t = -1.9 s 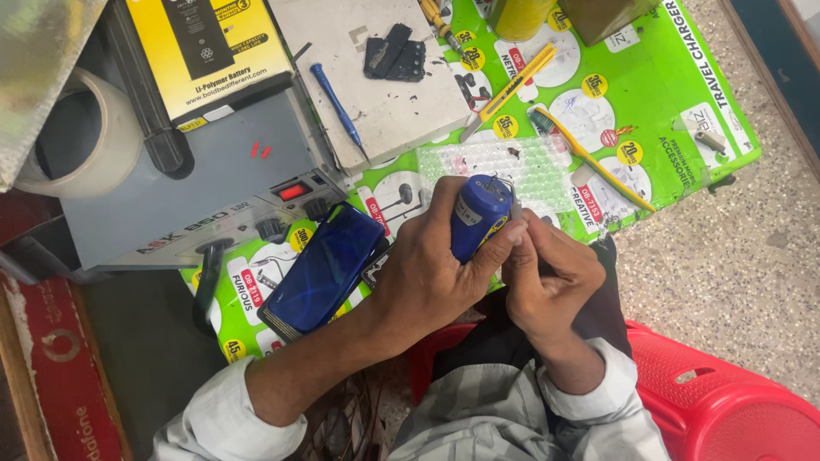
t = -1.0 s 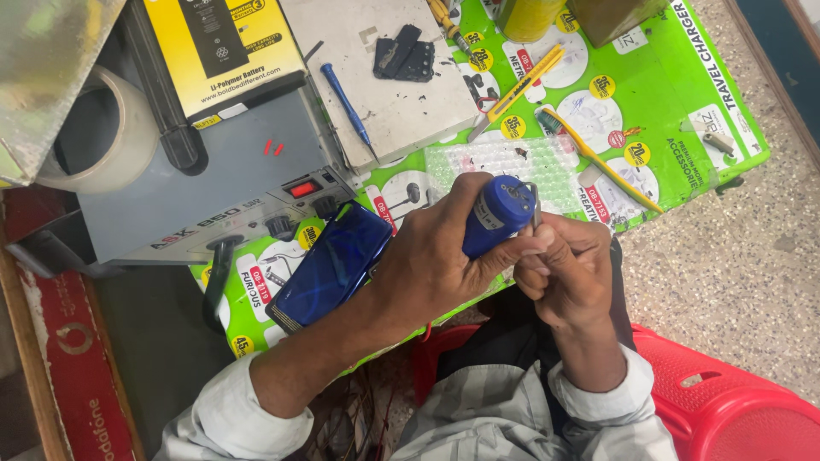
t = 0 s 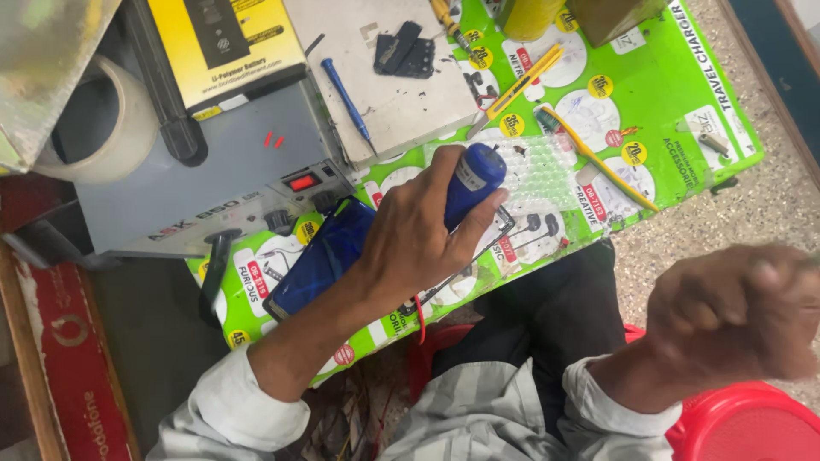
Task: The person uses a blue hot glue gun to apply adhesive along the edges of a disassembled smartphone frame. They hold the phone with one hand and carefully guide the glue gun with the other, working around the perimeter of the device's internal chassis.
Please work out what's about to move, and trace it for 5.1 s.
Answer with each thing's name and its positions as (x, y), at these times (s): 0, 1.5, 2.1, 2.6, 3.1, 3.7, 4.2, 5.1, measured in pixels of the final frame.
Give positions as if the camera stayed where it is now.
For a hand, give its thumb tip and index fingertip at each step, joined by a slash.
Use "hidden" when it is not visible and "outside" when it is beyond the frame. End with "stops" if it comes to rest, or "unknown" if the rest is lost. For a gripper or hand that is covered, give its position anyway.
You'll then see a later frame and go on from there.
blue electric glue tool: (470, 186) (480, 202) (498, 215) (541, 258) (518, 232) (494, 216) (492, 223) (502, 225)
curved metal tweezers: hidden (532, 198) (540, 209) (555, 195) (578, 192) (547, 212) (537, 210) (543, 214)
left hand: (502, 195)/(473, 159) (505, 219)/(474, 170) (520, 236)/(481, 177) (545, 286)/(524, 224) (536, 259)/(506, 197) (505, 240)/(481, 179) (518, 237)/(477, 191) (516, 239)/(486, 190)
right hand: (764, 270)/(747, 275) (543, 215)/(526, 201) (544, 221)/(541, 210) (558, 208)/(544, 223) (586, 202)/(569, 211) (552, 221)/(539, 218) stops

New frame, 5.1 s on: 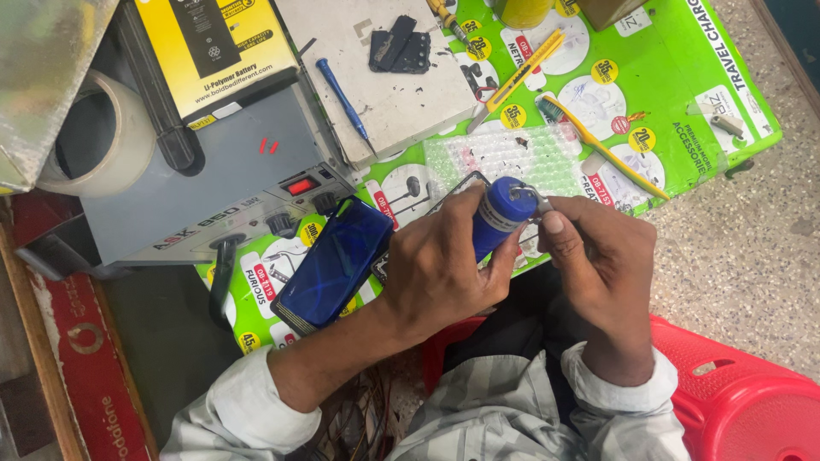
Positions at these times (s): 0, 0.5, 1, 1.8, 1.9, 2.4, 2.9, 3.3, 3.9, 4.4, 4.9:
blue electric glue tool: (500, 216) (508, 207) (507, 202) (509, 224) (514, 239) (516, 232) (519, 225) (516, 222) (520, 204) (602, 190) (567, 192)
disassembled smartphone frame: (442, 220) (442, 220) (442, 220) (442, 220) (442, 220) hidden hidden hidden hidden (472, 245) (475, 249)
curved metal tweezers: (542, 205) (542, 202) (537, 201) (581, 162) (587, 157) (614, 132) stops
left hand: (514, 230)/(482, 181) (502, 230)/(482, 178) (476, 216)/(478, 177) (518, 243)/(499, 192) (532, 253)/(511, 205) (542, 253)/(517, 210) (544, 242)/(523, 194) (540, 240)/(518, 192) (529, 221)/(519, 159) (482, 262)/(456, 187) (494, 268)/(471, 214)
right hand: (549, 214)/(541, 207) (543, 206)/(539, 215) (552, 205)/(539, 238) (584, 157)/(577, 152) (588, 150)/(588, 125) (551, 203)/(541, 193) (544, 188)/(529, 186) (557, 185)/(543, 189) (497, 223)/(503, 172) (620, 171)/(579, 161) (527, 235)/(548, 193)

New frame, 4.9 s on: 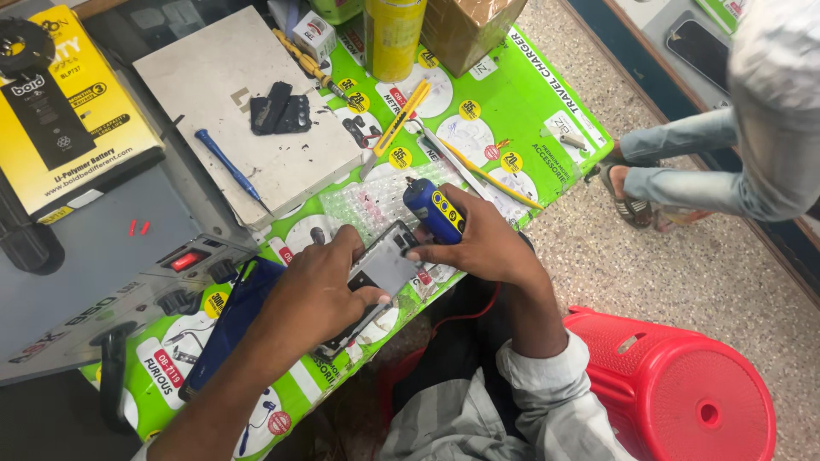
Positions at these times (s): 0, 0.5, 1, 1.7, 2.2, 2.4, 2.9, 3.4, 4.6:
blue electric glue tool: (436, 213) (512, 177) (522, 188) (517, 196) (506, 194) (505, 196) (528, 200) (471, 218) (413, 251)
disassembled smartphone frame: (369, 284) (397, 222) (385, 220) (392, 232) (387, 229) (389, 230) (406, 259) (358, 167) (347, 183)
left hand: (389, 297)/(356, 252) (285, 204)/(346, 192) (243, 203)/(348, 187) (257, 220)/(354, 214) (342, 273)/(341, 202) (343, 273)/(334, 197) (351, 287)/(354, 196) (319, 238)/(323, 177) (304, 214)/(314, 207)
right hand: (412, 259)/(422, 217) (474, 188)/(490, 156) (471, 199)/(507, 166) (468, 204)/(503, 181) (461, 197)/(490, 178) (459, 198)/(490, 180) (492, 228)/(506, 199) (427, 220)/(454, 201) (389, 246)/(396, 231)

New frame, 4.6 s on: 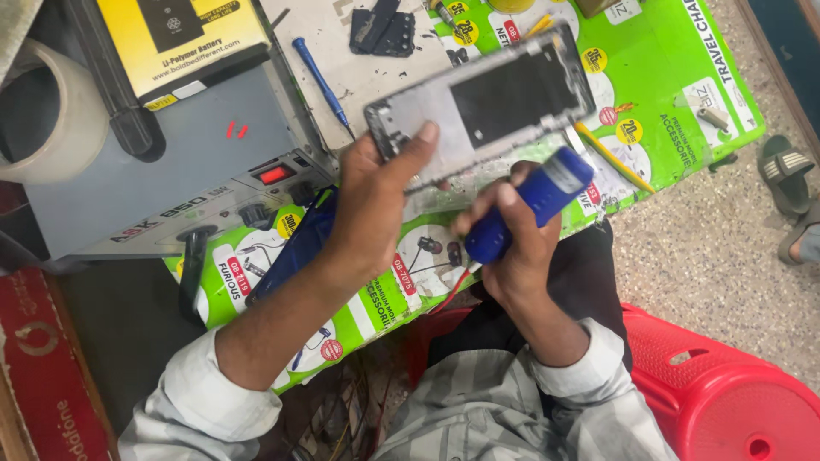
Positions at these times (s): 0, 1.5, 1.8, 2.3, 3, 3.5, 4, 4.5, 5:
blue electric glue tool: (529, 205) (449, 236) (446, 236) (444, 236) (447, 235) (449, 235) (457, 229) (445, 242) (444, 239)
disassembled smartphone frame: (480, 109) (458, 102) (461, 101) (460, 100) (455, 99) (457, 102) (450, 102) (464, 104) (448, 105)
left hand: (429, 133)/(438, 128) (401, 117)/(425, 134) (394, 120)/(432, 125) (388, 122)/(431, 120) (388, 125)/(428, 128) (389, 127)/(428, 133) (383, 128)/(420, 127) (391, 130)/(427, 146) (380, 123)/(418, 146)
right hand: (508, 193)/(512, 178) (459, 226)/(429, 216) (454, 221)/(425, 213) (451, 221)/(423, 210) (453, 220)/(425, 213) (457, 218)/(429, 215) (470, 210)/(439, 208) (446, 230)/(420, 219) (452, 226)/(425, 214)

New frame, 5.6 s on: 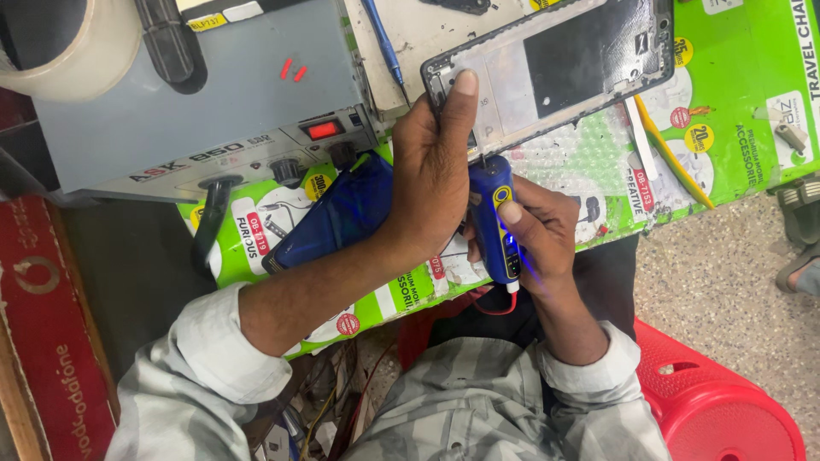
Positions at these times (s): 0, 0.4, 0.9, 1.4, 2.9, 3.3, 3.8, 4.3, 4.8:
blue electric glue tool: (495, 220) (505, 212) (510, 213) (524, 206) (533, 204) stops
disassembled smartphone frame: (548, 68) (531, 70) (554, 80) (534, 72) (525, 76) stops
left hand: (462, 85)/(494, 119) (447, 73)/(478, 98) (466, 67)/(477, 119) (443, 57)/(476, 84) (436, 64)/(473, 102) (434, 65)/(474, 85) (432, 68)/(467, 77) (438, 69)/(477, 78) (435, 67)/(473, 72)
right hand: (509, 206)/(473, 193) (525, 197)/(484, 181) (527, 198)/(489, 177) (550, 186)/(503, 178) (556, 190)/(514, 173) (564, 188)/(521, 165) (558, 189)/(514, 176) (560, 186)/(516, 172) (559, 195)/(517, 169)

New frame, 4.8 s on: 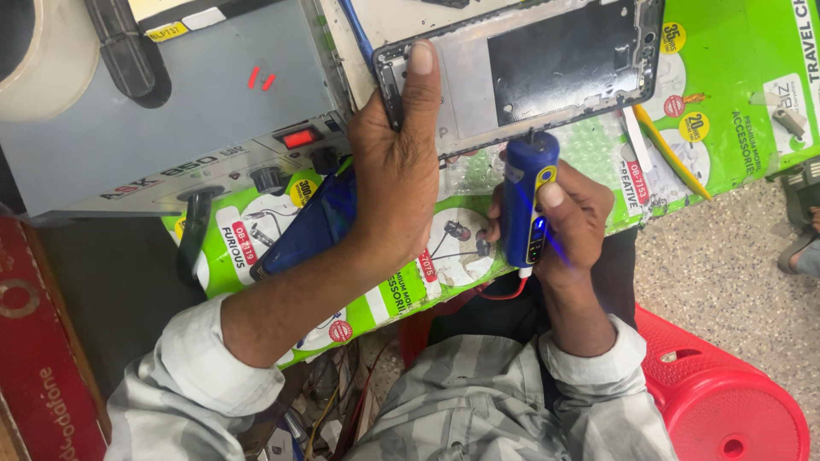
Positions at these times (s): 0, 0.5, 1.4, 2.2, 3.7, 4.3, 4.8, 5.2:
blue electric glue tool: (528, 200) (535, 198) (538, 197) stops
left hand: (418, 61)/(460, 63) (417, 61)/(461, 79) (420, 63)/(465, 86) (416, 61)/(459, 84) (412, 67)/(458, 84) (409, 68)/(454, 65) (410, 67)/(457, 75) (412, 69)/(457, 77)
right hand: (553, 190)/(510, 162) (561, 189)/(516, 157) (567, 184)/(516, 168) (580, 188)/(528, 156) (582, 186)/(529, 166) (579, 191)/(527, 161) (576, 191)/(524, 174) (575, 192)/(525, 173)

